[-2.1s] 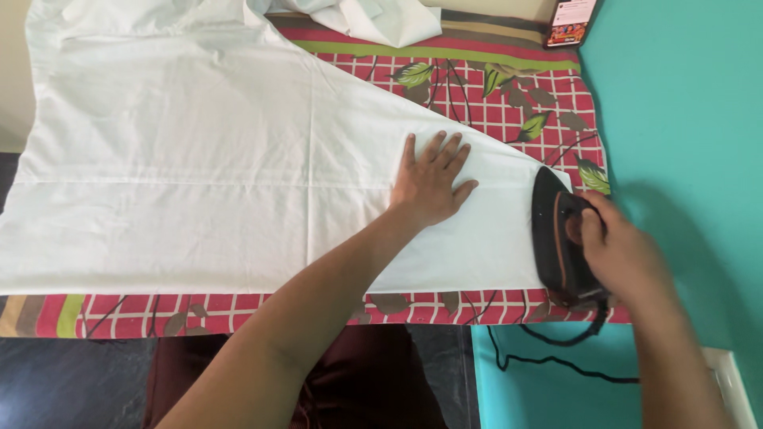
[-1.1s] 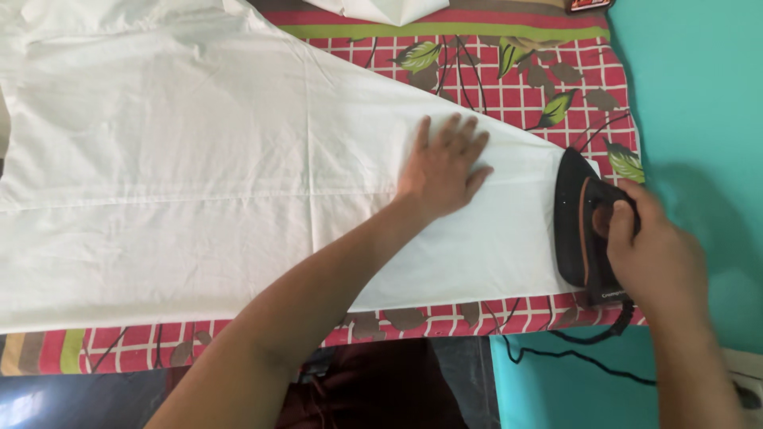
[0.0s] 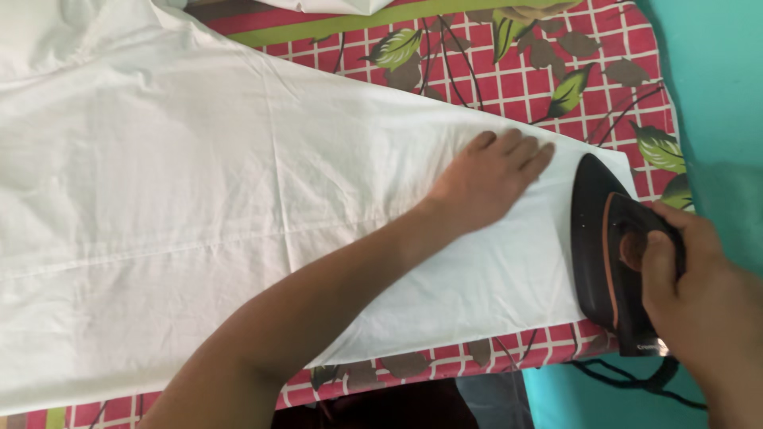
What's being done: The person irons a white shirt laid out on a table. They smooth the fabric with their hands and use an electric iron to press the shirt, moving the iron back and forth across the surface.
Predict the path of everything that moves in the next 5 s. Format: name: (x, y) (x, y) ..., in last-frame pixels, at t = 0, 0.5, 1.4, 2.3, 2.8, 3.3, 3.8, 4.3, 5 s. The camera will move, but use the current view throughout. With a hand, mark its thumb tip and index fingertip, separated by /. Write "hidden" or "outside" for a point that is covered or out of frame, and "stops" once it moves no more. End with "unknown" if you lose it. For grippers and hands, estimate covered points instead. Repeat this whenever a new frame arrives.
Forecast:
black electric iron: (615, 253) (611, 250) (592, 235) (570, 226) (551, 225) (503, 179) (446, 153) (359, 118) (261, 79)
white garment: (238, 209) (238, 209) (238, 209) (238, 209) (238, 209) (238, 209) (240, 200) (256, 202) (269, 196)
left hand: (528, 175)/(538, 141) (515, 160)/(501, 105) (456, 149)/(447, 104) (393, 144)/(378, 100) (382, 142)/(369, 98) (303, 77)/(289, 54) (207, 23)/(195, 10) (211, 2)/outside (218, 3)/outside
right hand: (658, 237)/(672, 214) (644, 233)/(652, 205) (629, 219)/(644, 189) (590, 203)/(593, 178) (576, 207)/(567, 181) (516, 151)/(517, 125) (460, 132)/(454, 110) (363, 93)/(373, 69) (249, 45)/(267, 26)

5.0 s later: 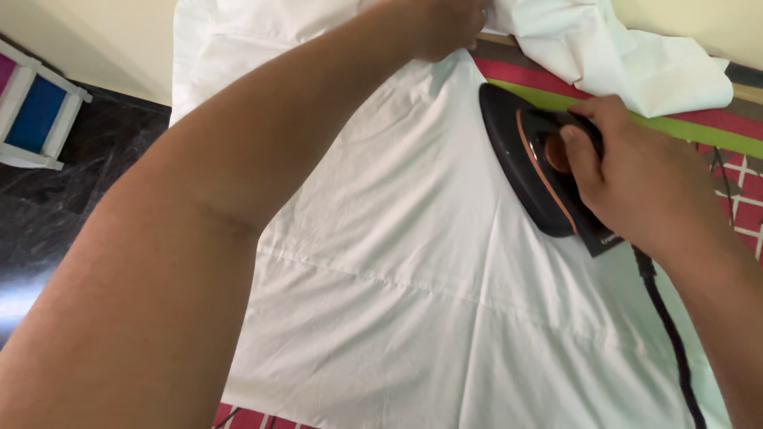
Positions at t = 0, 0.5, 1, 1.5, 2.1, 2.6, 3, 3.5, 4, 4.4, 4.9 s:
black electric iron: (548, 164) (629, 209) (729, 314) outside outside outside outside outside outside outside outside
white garment: (417, 238) (414, 250) (414, 250) (414, 250) (414, 250) (414, 250) (399, 227) (379, 220) (392, 239) (399, 246) (403, 259)
left hand: (473, 43)/(463, 27) (457, 248)/(477, 228) outside outside outside (341, 388)/(298, 335) (155, 332)/(123, 314) (114, 277)/(136, 279) (137, 273)/(163, 279) (117, 269)/(134, 291) (123, 269)/(110, 283)
right hand: (571, 132)/(587, 114) (650, 190)/(645, 163) (756, 307)/(737, 265) outside outside outside outside outside outside outside outside

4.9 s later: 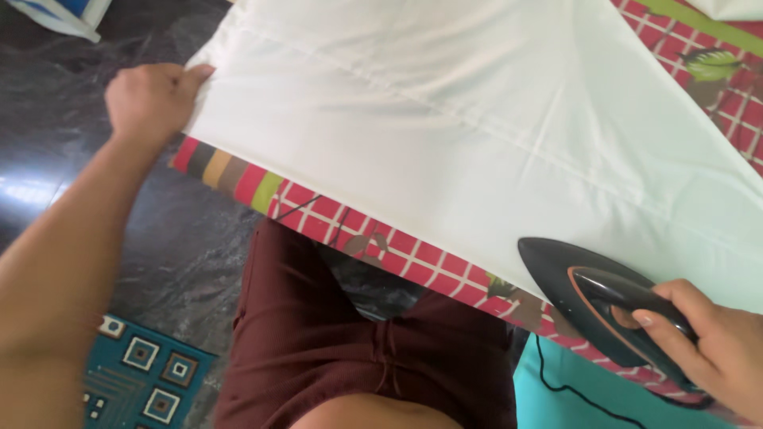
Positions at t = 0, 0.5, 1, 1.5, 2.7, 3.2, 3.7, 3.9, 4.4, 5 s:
black electric iron: (610, 310) (495, 229) (376, 179) (296, 144) (267, 138) (429, 195) (445, 198) (427, 201) (588, 263) (643, 300)
white garment: (477, 113) (475, 97) (452, 68) (435, 53) (447, 30) (464, 38) (491, 76) stops
left hand: (208, 70)/(187, 87) (212, 74)/(226, 109) (211, 72)/(234, 105) (212, 70)/(235, 104) (212, 94)/(221, 93) (210, 102)/(214, 95) (131, 86)/(163, 92) (194, 93)/(197, 81) (366, 155)/(345, 105) (405, 171)/(401, 122)
right hand: (646, 320)/(651, 312) (518, 230)/(541, 218) (388, 170)/(417, 166) (300, 131)/(332, 131) (256, 111)/(301, 111) (433, 184)/(469, 185) (449, 187)/(474, 177) (427, 177)/(460, 175) (603, 252)/(632, 252) (669, 302)/(688, 297)

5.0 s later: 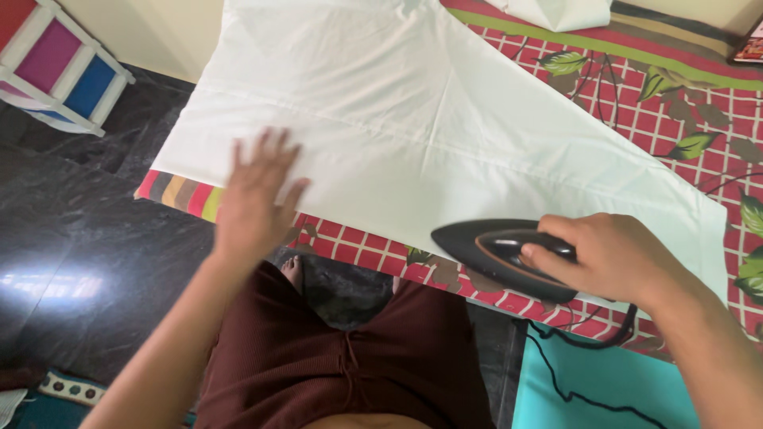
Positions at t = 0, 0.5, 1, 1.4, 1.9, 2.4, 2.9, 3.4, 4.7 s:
black electric iron: (515, 257) (584, 272) (569, 274) (540, 260) (682, 299) (701, 289) (705, 296) (726, 304) (716, 284)
left hand: (307, 181)/(299, 146) (444, 214)/(429, 158) (440, 215)/(427, 162) (420, 188)/(417, 152) (439, 212)/(422, 168) (442, 215)/(424, 169) (529, 294)/(530, 241) (657, 267)/(651, 223) (666, 220)/(672, 176)
right hand: (528, 252)/(551, 249) (606, 261)/(617, 266) (580, 266)/(605, 269) (550, 250)/(564, 228) (707, 289)/(713, 272) (733, 268)/outside (740, 280)/outside (757, 288)/outside (744, 268)/outside

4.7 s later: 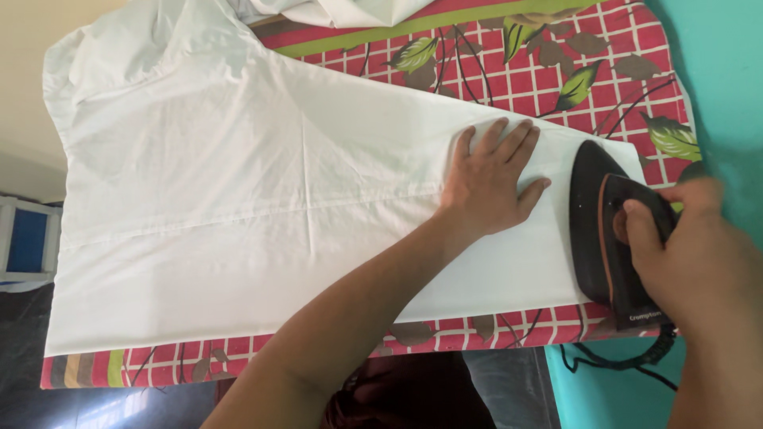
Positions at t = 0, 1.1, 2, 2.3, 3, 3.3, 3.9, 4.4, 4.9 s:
black electric iron: (613, 232) (534, 232) (449, 244) (436, 231) (390, 186) (356, 175) (321, 144) (289, 114) (299, 120)
white garment: (262, 185) (262, 185) (262, 185) (270, 188) (280, 187) (280, 191) (287, 187) (256, 180) (256, 180)
left hand: (541, 181)/(531, 130) (318, 152)/(291, 118) (360, 131)/(362, 58) (348, 125)/(356, 97) (289, 59)/(286, 44) (273, 38)/(268, 29) outside/(247, 5) (250, 75)/(249, 63) (185, 151)/(171, 124)
right hand: (629, 208)/(676, 198) (536, 221)/(550, 205) (459, 250)/(462, 219) (446, 240)/(453, 208) (401, 191)/(415, 165) (363, 169)/(376, 146) (322, 124)/(348, 114) (278, 83)/(301, 73) (280, 89)/(299, 67)

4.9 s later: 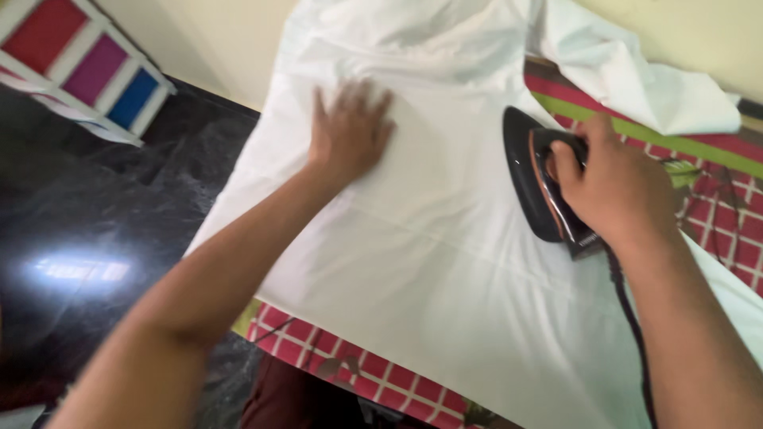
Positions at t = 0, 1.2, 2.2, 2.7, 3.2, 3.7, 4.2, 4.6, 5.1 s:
black electric iron: (548, 181) (583, 264) (518, 208) (505, 124) (531, 194) (609, 361) (754, 368) (665, 340) (571, 327)
white garment: (441, 197) (414, 171) (411, 176) (415, 178) (396, 182) (410, 193) (414, 193) (418, 192) (424, 214)
left hand: (400, 141)/(398, 107) (261, 69)/(267, 74) (265, 69)/(266, 70) (259, 76)/(267, 89) (209, 153)/(224, 169) (198, 184)/(203, 203) (199, 191)/(189, 200) (200, 190)/(188, 200) (239, 212)/(251, 190)
right hand: (557, 147)/(584, 135) (603, 251)/(636, 238) (530, 192)/(552, 172) (510, 95)/(535, 79) (535, 173)/(546, 165) (655, 376)/(652, 347) outside (673, 328)/(706, 354) (576, 320)/(619, 337)

